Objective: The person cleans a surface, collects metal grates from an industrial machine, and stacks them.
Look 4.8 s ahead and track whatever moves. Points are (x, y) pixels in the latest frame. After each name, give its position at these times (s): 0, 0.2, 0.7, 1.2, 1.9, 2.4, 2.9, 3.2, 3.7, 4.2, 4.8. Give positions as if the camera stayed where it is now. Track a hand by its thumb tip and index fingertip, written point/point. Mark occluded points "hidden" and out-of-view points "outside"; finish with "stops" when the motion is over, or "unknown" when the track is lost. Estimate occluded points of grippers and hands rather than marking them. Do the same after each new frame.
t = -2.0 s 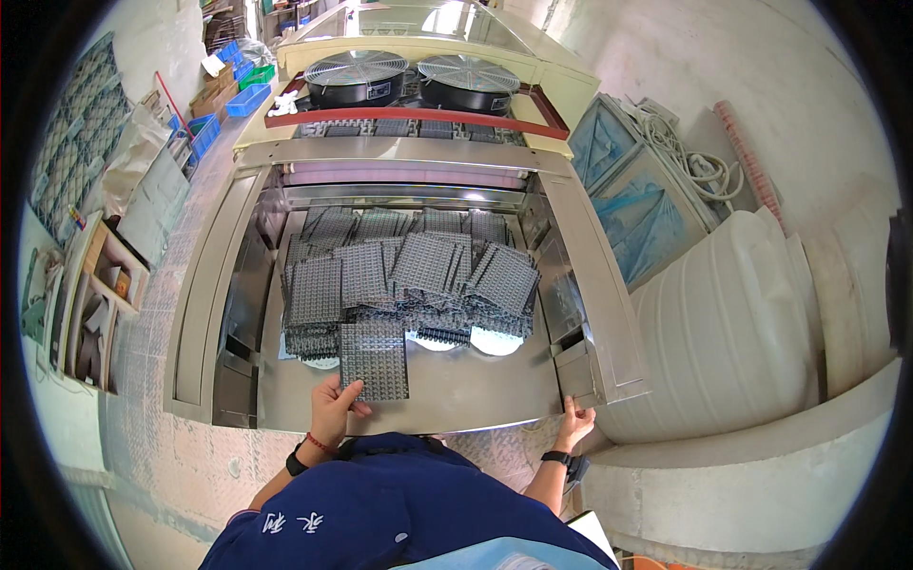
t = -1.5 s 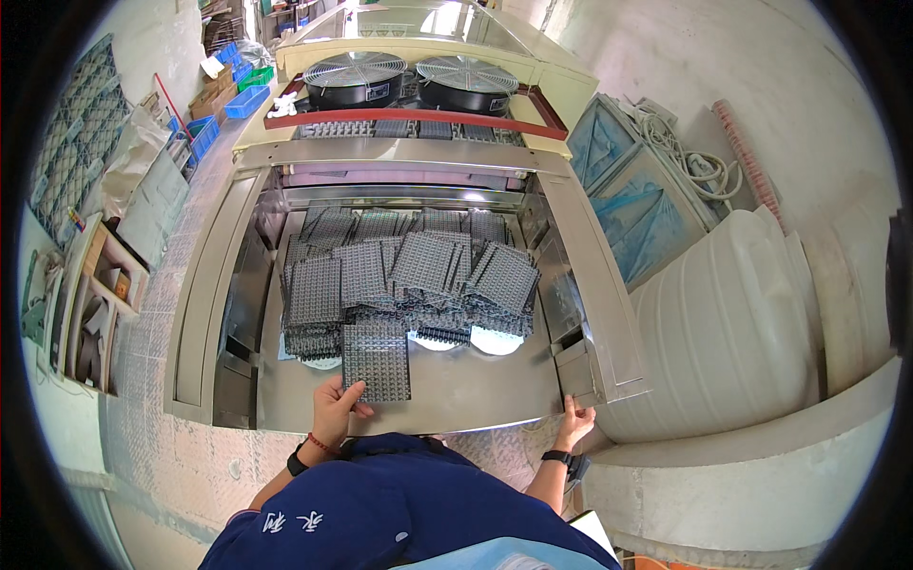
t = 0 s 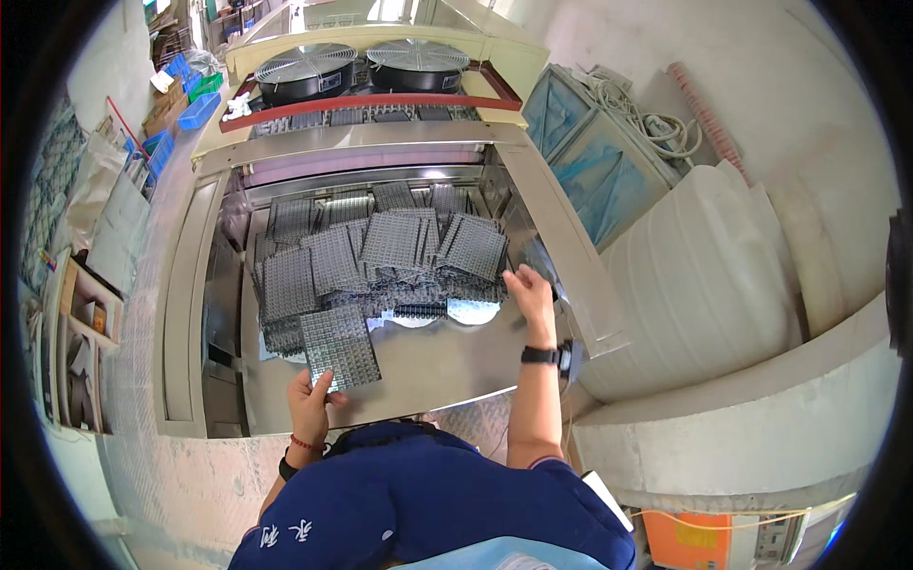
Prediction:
stack of gray metal grates: (340, 349) (322, 355) (301, 364) (318, 360) (371, 347) (377, 365) (382, 368) (385, 370) (442, 372) stops
bunch of gray metal grates: (472, 248) (477, 247) (469, 237) (471, 243) (418, 338) hidden hidden hidden hidden hidden hidden
left hand: (329, 377)/(334, 378) (312, 384)/(318, 385) (299, 395)/(304, 396) (314, 391)/(317, 393) (363, 372)/(367, 375) (367, 380)/(358, 353) (397, 386)/(374, 355) (397, 386)/(373, 354) (299, 371)/(306, 369) (304, 354)/(306, 353) (300, 347)/(296, 334)
right hand: (506, 280)/(520, 283) (497, 248)/(516, 256) (487, 231)/(517, 235) (488, 245)/(495, 244) (446, 342)/(449, 327) (406, 371)/(407, 346) (389, 388)/(393, 356) (396, 390)/(400, 364) (458, 382)/(472, 372) (467, 333)/(504, 312) (469, 331)/(500, 312)

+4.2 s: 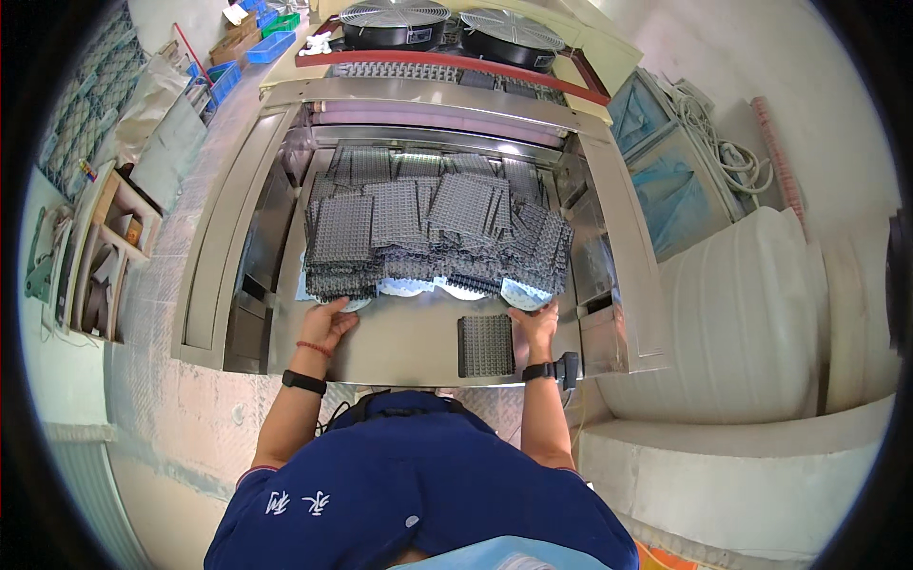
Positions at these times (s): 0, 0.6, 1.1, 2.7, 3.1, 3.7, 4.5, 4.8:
bunch of gray metal grates: (468, 207) (468, 207) (468, 207) (467, 201) (470, 197) (530, 219) (382, 313) (370, 329)
left hand: (342, 302)/(345, 301) (339, 294)/(338, 280) (337, 296)/(340, 299) unknown
right hand: (511, 315)/(552, 303) (514, 314)/(548, 302) (543, 313)/(559, 304) (494, 198)/(498, 217) (493, 197)/(497, 211) (545, 238)/(550, 226) (405, 329)/(410, 316) (381, 345)/(383, 323)

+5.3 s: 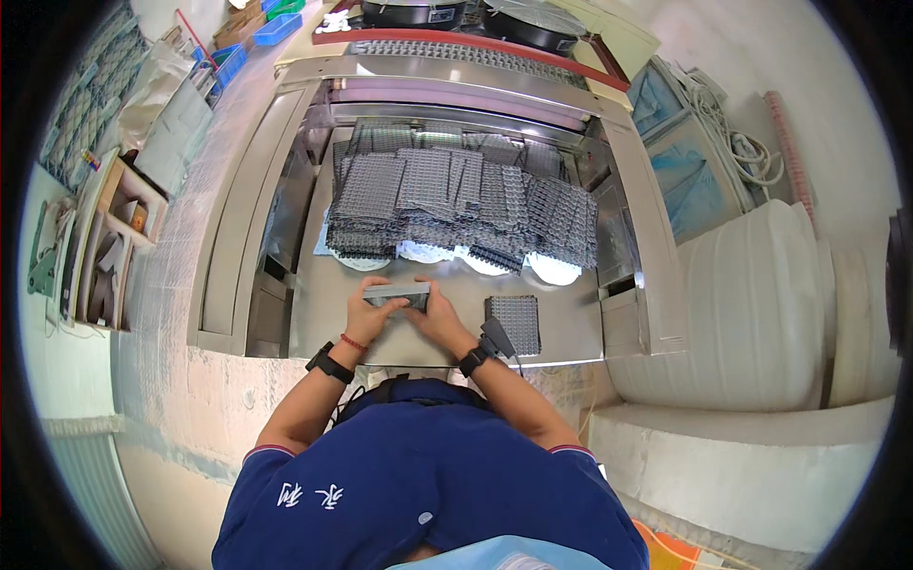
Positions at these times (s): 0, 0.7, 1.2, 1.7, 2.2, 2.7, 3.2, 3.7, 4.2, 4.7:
stack of gray metal grates: (514, 325) (516, 328) (485, 320) stops
bunch of gray metal grates: (397, 295) (512, 324) hidden hidden hidden hidden hidden hidden hidden hidden
bunch of gray metal grates: (369, 187) (369, 187) (375, 186) (367, 187) (367, 180) (373, 176) (365, 213) (399, 292) hidden hidden
bunch of gray metal grates: (435, 182) (435, 182) (435, 182) (418, 178) (417, 166) (425, 167) (478, 192) (435, 285) hidden hidden
left hand: (407, 308)/(388, 281) (371, 202)/(343, 187) (374, 175)/(343, 181) (364, 179)/(340, 185) (359, 176)/(339, 176) (361, 174)/(339, 157) (353, 210)/(356, 194) (402, 298)/(397, 272) (409, 312)/(383, 265) (416, 309)/(392, 269)
right hand: (409, 315)/(420, 284) (536, 337)/(550, 318) (465, 195)/(496, 190) (416, 188)/(461, 179) (430, 177)/(454, 177) (433, 179)/(453, 174) (496, 211)/(500, 203) (425, 317)/(435, 288) (414, 317)/(435, 264) (438, 293)/(443, 271)

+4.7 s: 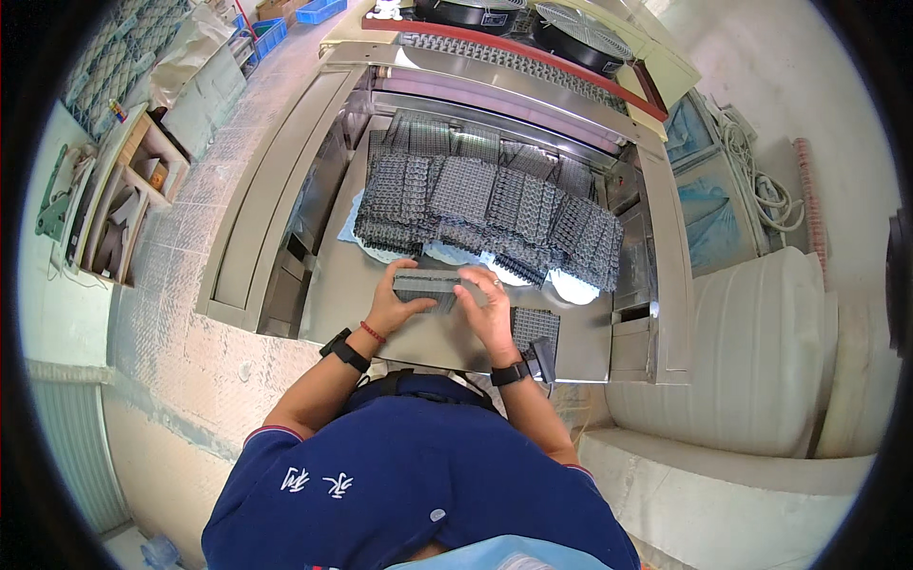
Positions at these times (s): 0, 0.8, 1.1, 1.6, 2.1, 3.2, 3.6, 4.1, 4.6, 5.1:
stack of gray metal grates: (535, 338) (535, 338) (535, 338) (535, 338) (535, 338) (555, 339) (547, 342) (549, 376) (547, 327) (525, 322)
gray metal grate: (462, 190) (462, 190) (460, 189) (452, 252) hidden hidden hidden hidden hidden hidden
left hand: (434, 310)/(416, 267) (433, 313)/(417, 286) (436, 313)/(419, 286) (437, 317)/(420, 289) (434, 328)/(423, 283) (520, 319)/(516, 332) (518, 324)/(518, 330) (533, 362)/(524, 352) (513, 360)/(517, 292) (494, 355)/(490, 285)
right hand: (458, 296)/(467, 276) (571, 230)/(589, 215) (463, 230)/(476, 199) (484, 267)/(477, 253) (454, 300)/(463, 267) (546, 330)/(564, 323) (538, 345)/(544, 335) (541, 388)/(541, 377) (509, 361)/(545, 318) (496, 364)/(549, 306)

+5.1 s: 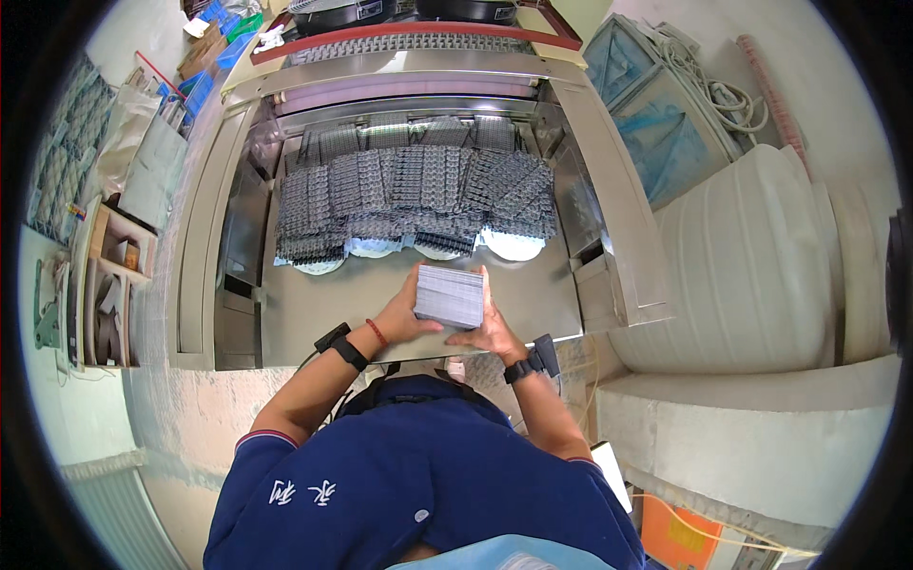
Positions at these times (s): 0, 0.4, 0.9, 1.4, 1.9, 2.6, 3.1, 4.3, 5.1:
stack of gray metal grates: (449, 296) (449, 297) (445, 313) (504, 323) (657, 231) stops
left hand: (445, 337)/(424, 267) (439, 334)/(428, 276) (430, 348)/(432, 289) (437, 333)/(445, 301) (390, 332)/(395, 305) (364, 320)/(357, 310) (359, 299)/(354, 307) stops
right hand: (451, 345)/(490, 271) (450, 335)/(469, 289) (448, 352)/(470, 302) (522, 348)/(513, 324) (676, 235)/(660, 237) (551, 225)/(563, 220) (519, 197)/(559, 194) (503, 194)/(545, 192) (513, 191)/(545, 192)

